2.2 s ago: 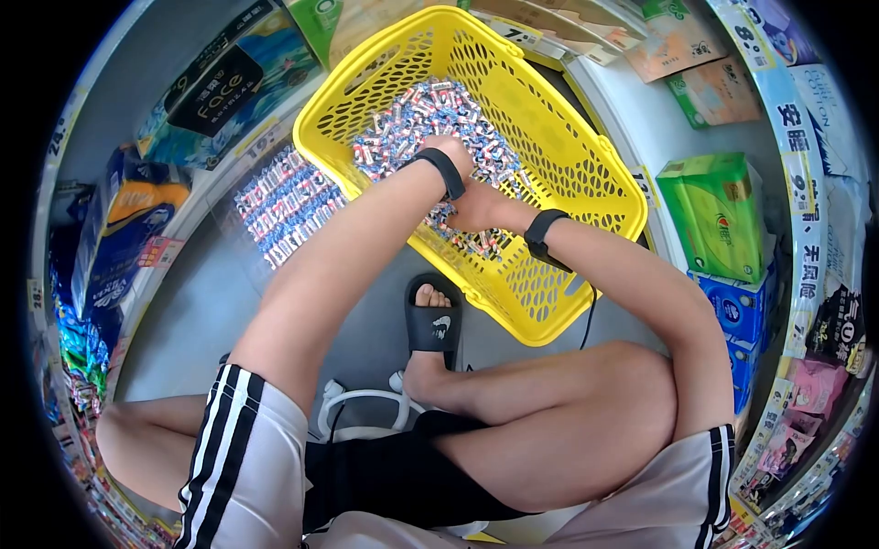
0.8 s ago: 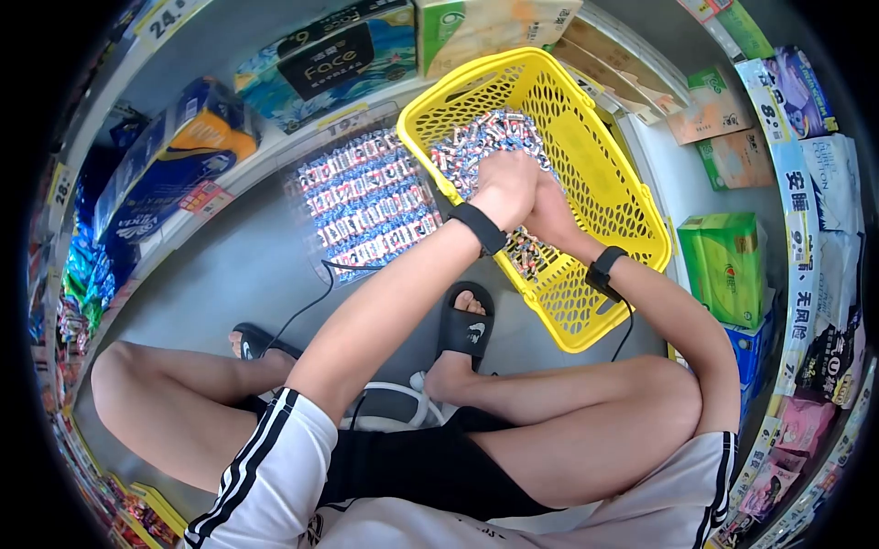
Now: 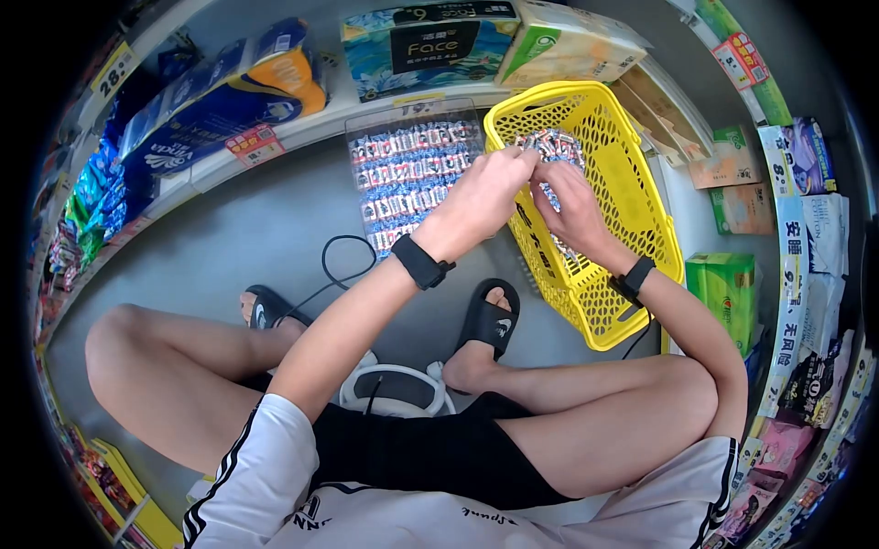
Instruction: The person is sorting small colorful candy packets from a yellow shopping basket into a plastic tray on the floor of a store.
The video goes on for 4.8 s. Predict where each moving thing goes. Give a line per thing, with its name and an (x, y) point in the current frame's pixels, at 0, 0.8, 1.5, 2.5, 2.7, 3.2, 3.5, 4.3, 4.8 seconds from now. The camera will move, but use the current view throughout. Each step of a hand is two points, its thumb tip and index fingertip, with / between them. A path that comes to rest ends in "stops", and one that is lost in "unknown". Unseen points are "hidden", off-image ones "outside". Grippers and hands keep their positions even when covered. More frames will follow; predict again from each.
blue and white wrapped candies: (533, 163) (455, 205) (443, 213) (423, 193) (421, 194) (420, 200) hidden hidden hidden
left hand: (516, 177)/(529, 164) (449, 212)/(452, 203) (442, 218)/(436, 208) (416, 224)/(415, 208) (416, 225)/(416, 205) (418, 233)/(417, 209) (433, 233)/(428, 211) (530, 208)/(526, 197) (586, 189)/(582, 186)
right hand: (538, 185)/(538, 176) (469, 210)/(470, 203) (452, 211)/(452, 205) (426, 189)/(429, 181) (425, 190)/(426, 184) (427, 202)/(424, 188) (430, 215)/(427, 200) (506, 134)/(497, 129) (579, 194)/(574, 189)

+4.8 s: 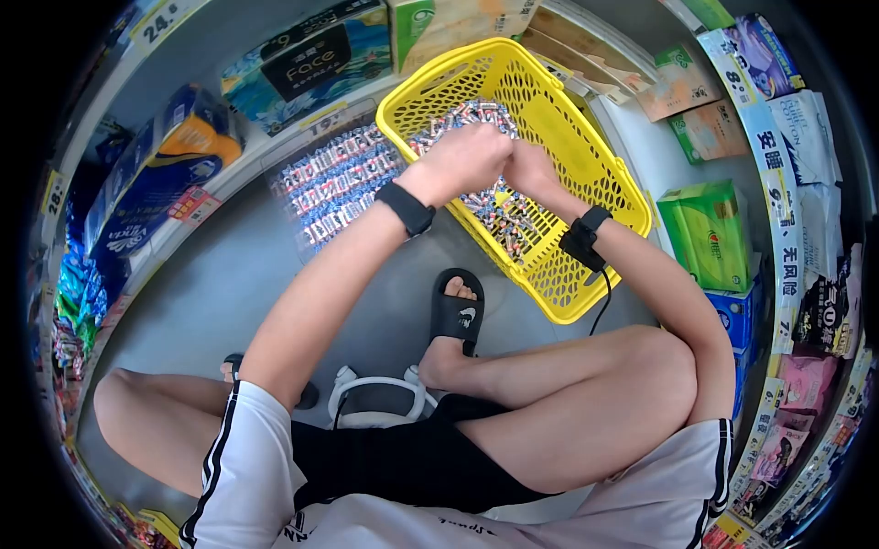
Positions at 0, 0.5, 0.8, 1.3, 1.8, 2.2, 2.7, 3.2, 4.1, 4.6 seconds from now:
blue and white wrapped candies: hidden hidden hidden hidden hidden hidden hidden (477, 151) (344, 213) (353, 226)
left hand: (499, 155)/(496, 152) (497, 169)/(490, 165) (486, 181)/(487, 172) (489, 177)/(483, 173) (488, 177)/(480, 174) (494, 170)/(491, 166) (504, 166)/(507, 162) (459, 152)/(475, 146) (335, 221)/(345, 214) (351, 235)/(356, 227)
right hand: (504, 160)/(500, 157) (514, 195)/(492, 180) (515, 196)/(495, 181) (509, 198)/(498, 187) (509, 199)/(499, 190) (513, 193)/(504, 181) (532, 190)/(510, 170) (484, 163)/(483, 149) (353, 211)/(353, 206) (371, 224)/(360, 217)

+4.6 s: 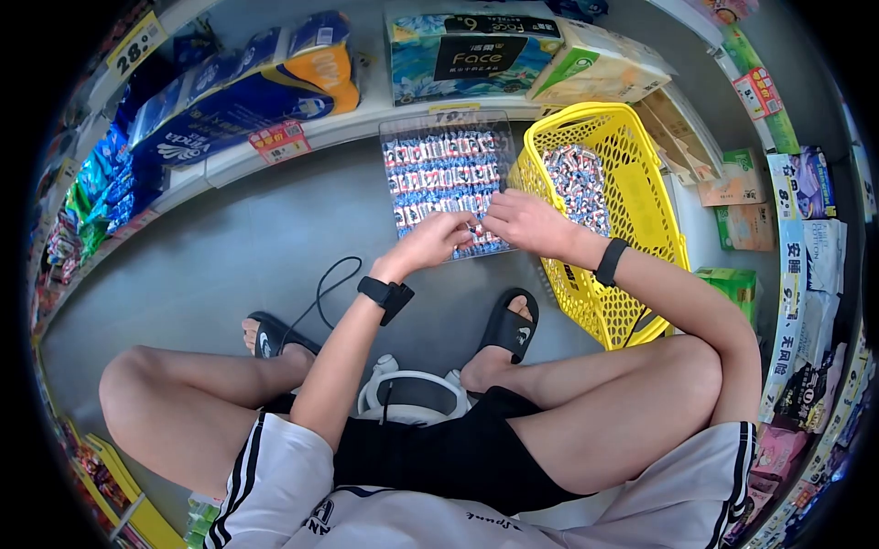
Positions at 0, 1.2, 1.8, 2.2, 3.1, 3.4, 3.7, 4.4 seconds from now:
blue and white wrapped candies: (478, 226) (456, 199) (455, 200) (454, 200) hidden hidden hidden hidden
left hand: (469, 233)/(474, 227) (457, 236)/(451, 208) (454, 230)/(453, 204) (461, 237)/(456, 211) (512, 226)/(510, 214) (574, 228)/(577, 216) (598, 197)/(592, 192) (580, 173)/(579, 174)
right hand: (502, 231)/(495, 222) (459, 199)/(464, 187) (463, 195)/(463, 185) (460, 191)/(453, 193) (452, 158)/(446, 155) (558, 129)/(555, 128) (602, 181)/(599, 177) (573, 201)/(574, 175)

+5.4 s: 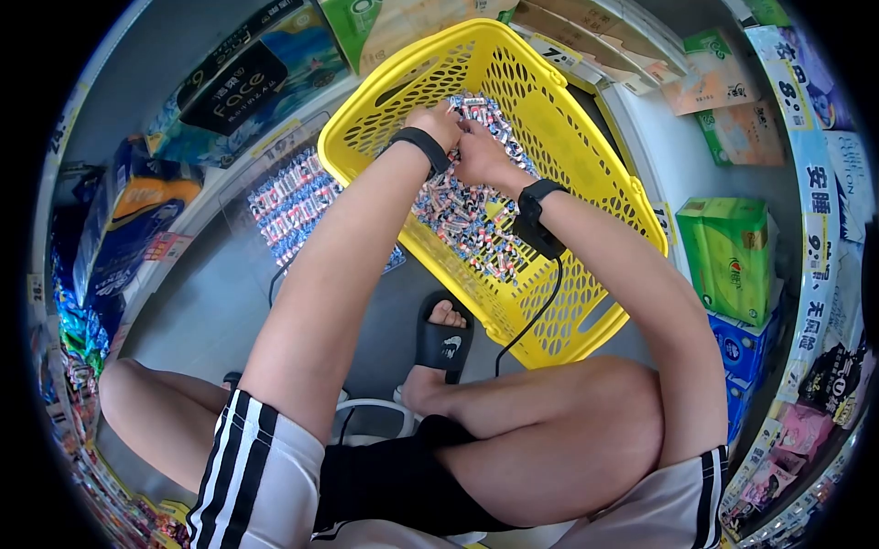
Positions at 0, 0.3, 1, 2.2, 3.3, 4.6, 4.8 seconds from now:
blue and white wrapped candies: hidden hidden (460, 148) (290, 265) (306, 266) (328, 231) (327, 230)
left hand: (440, 143)/(445, 134) (437, 142)/(441, 135) (426, 147)/(438, 146) (286, 267)/(284, 249) (297, 263)/(301, 248) (309, 259)/(318, 225) (312, 258)/(319, 231)
right hand: (457, 165)/(450, 149) (455, 171)/(446, 152) (451, 156)/(449, 147) (299, 285)/(283, 256) (308, 275)/(322, 267) (342, 228)/(350, 227) (339, 233)/(345, 228)

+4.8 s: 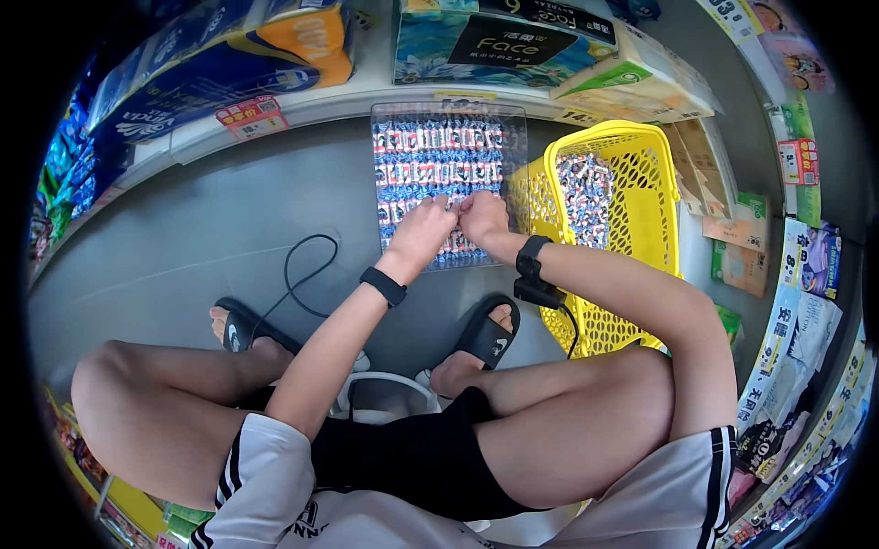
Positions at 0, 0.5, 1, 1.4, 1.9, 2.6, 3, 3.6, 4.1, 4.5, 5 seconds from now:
blue and white wrapped candies: (456, 203) (458, 204) (457, 227) (462, 226) (468, 209) (465, 211) (463, 213) (462, 212) hidden hidden hidden
left hand: (434, 222)/(454, 201) (442, 219)/(453, 194) (462, 211)/(455, 192) (467, 216)/(459, 201) (465, 206)/(462, 187) (440, 226)/(463, 203) (445, 225)/(457, 206) (444, 231)/(457, 204) (457, 231)/(473, 215) (535, 262)/(557, 256) (607, 251)/(611, 248)
right hand: (460, 210)/(465, 209) (466, 212)/(462, 198) (452, 243)/(465, 229) (460, 240)/(470, 231) (473, 221)/(477, 214) (470, 215)/(468, 206) (468, 214)/(466, 203) (469, 212)/(468, 203) (473, 239)/(469, 240) (562, 270)/(557, 267) (613, 243)/(608, 233)

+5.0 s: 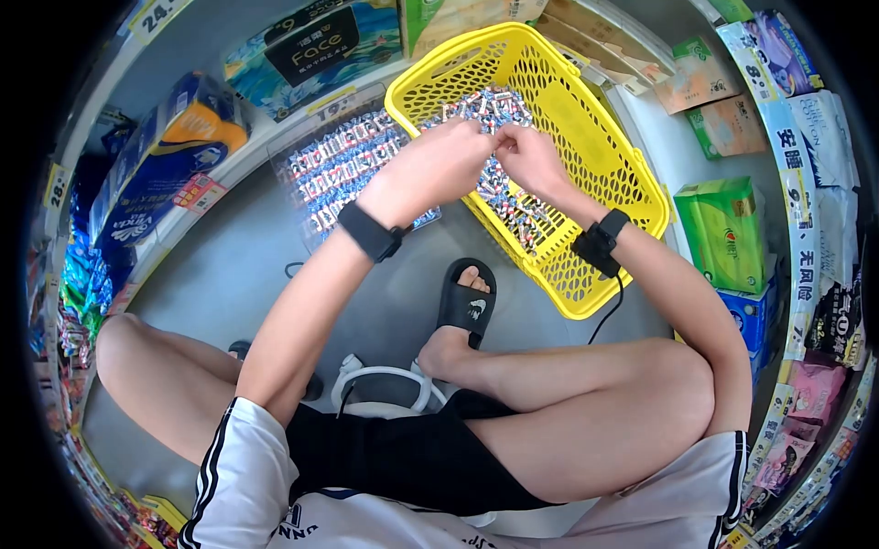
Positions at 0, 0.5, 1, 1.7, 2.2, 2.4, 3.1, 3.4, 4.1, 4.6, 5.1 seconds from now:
blue and white wrapped candies: hidden hidden hidden hidden hidden hidden hidden hidden (519, 153) (493, 143) (464, 121)
left hand: (472, 147)/(480, 143) (491, 150)/(492, 147) (508, 174)/(506, 169) (506, 173)/(497, 167) (506, 181)/(497, 176) (506, 180)/(499, 172) (526, 175)/(512, 172) (510, 177)/(508, 170) (506, 164)/(508, 148) (483, 155)/(484, 142) (464, 138)/(455, 126)
right hand: (504, 143)/(499, 139) (502, 190)/(487, 173) (512, 202)/(509, 196) (514, 205)/(499, 193) (519, 206)/(508, 197) (521, 203)/(509, 192) (537, 188)/(519, 181) (539, 175)/(520, 176) (531, 158)/(512, 163) (497, 153)/(500, 139) (465, 138)/(470, 127)

